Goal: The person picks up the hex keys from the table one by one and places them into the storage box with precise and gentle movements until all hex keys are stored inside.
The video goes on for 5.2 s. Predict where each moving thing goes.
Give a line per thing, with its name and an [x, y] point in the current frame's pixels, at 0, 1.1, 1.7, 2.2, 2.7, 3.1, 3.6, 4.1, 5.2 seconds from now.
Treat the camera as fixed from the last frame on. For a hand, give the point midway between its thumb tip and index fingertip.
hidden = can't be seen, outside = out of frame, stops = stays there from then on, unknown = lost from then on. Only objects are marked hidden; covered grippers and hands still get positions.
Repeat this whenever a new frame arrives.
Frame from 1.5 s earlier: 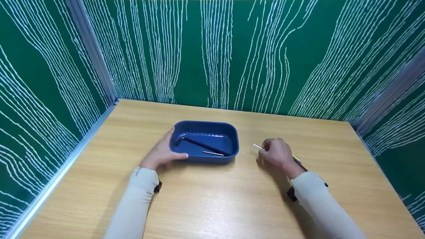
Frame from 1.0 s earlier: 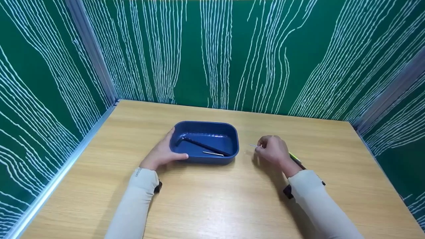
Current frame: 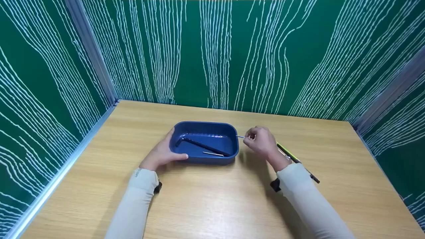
small silver hex key: [243, 137] [226, 138] [219, 139] [214, 142] [211, 145] [211, 148] [211, 151] stops
right hand: [255, 138] [238, 138] [230, 139] [226, 141] [223, 143] [223, 145] stops

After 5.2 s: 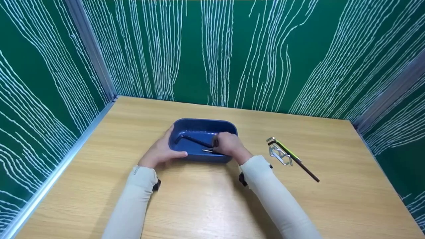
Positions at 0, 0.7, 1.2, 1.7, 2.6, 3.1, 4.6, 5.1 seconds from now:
right hand: [221, 145] [219, 135] [228, 128] [246, 127] [279, 135] [292, 142] [298, 149] [299, 148]

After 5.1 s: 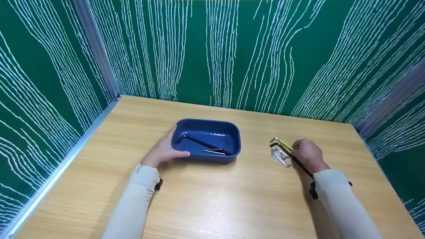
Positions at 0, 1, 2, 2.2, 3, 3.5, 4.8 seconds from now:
yellow-green hex key: [288, 147] [279, 135] [261, 131] [257, 131] [240, 127] [227, 129] [205, 133]
right hand: [301, 150] [293, 138] [274, 135] [270, 134] [252, 129] [239, 131] [218, 134]

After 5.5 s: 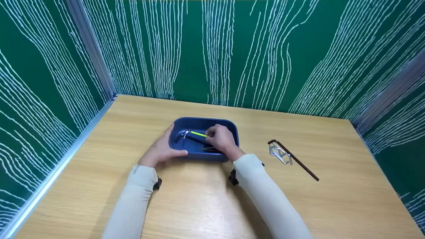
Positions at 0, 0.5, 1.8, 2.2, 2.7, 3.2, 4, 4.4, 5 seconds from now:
right hand: [215, 136] [215, 139] [215, 142] [215, 142] [213, 140] [213, 131] [230, 128] [241, 127] [258, 129]

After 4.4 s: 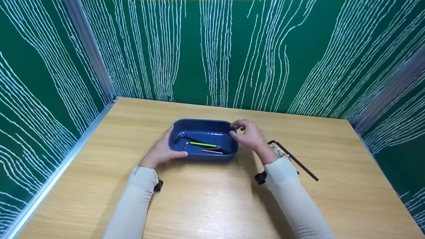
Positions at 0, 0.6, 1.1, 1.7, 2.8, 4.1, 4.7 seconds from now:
small silver hex key: hidden hidden hidden hidden [270, 152] [265, 149] [258, 142]
right hand: [240, 128] [257, 130] [270, 138] [278, 149] [280, 154] [275, 150] [269, 143]

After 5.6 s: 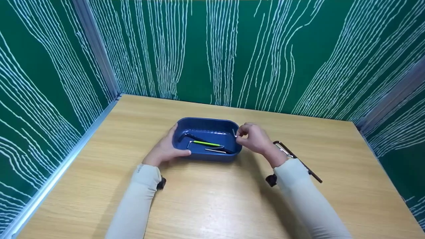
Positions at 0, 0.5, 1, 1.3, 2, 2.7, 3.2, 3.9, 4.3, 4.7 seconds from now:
small silver hex key: [234, 135] [227, 137] [226, 141] [225, 144] [225, 148] stops
right hand: [246, 136] [238, 138] [237, 140] [236, 144] [236, 146] [236, 146] [234, 139] [245, 131] [256, 134] [266, 137]

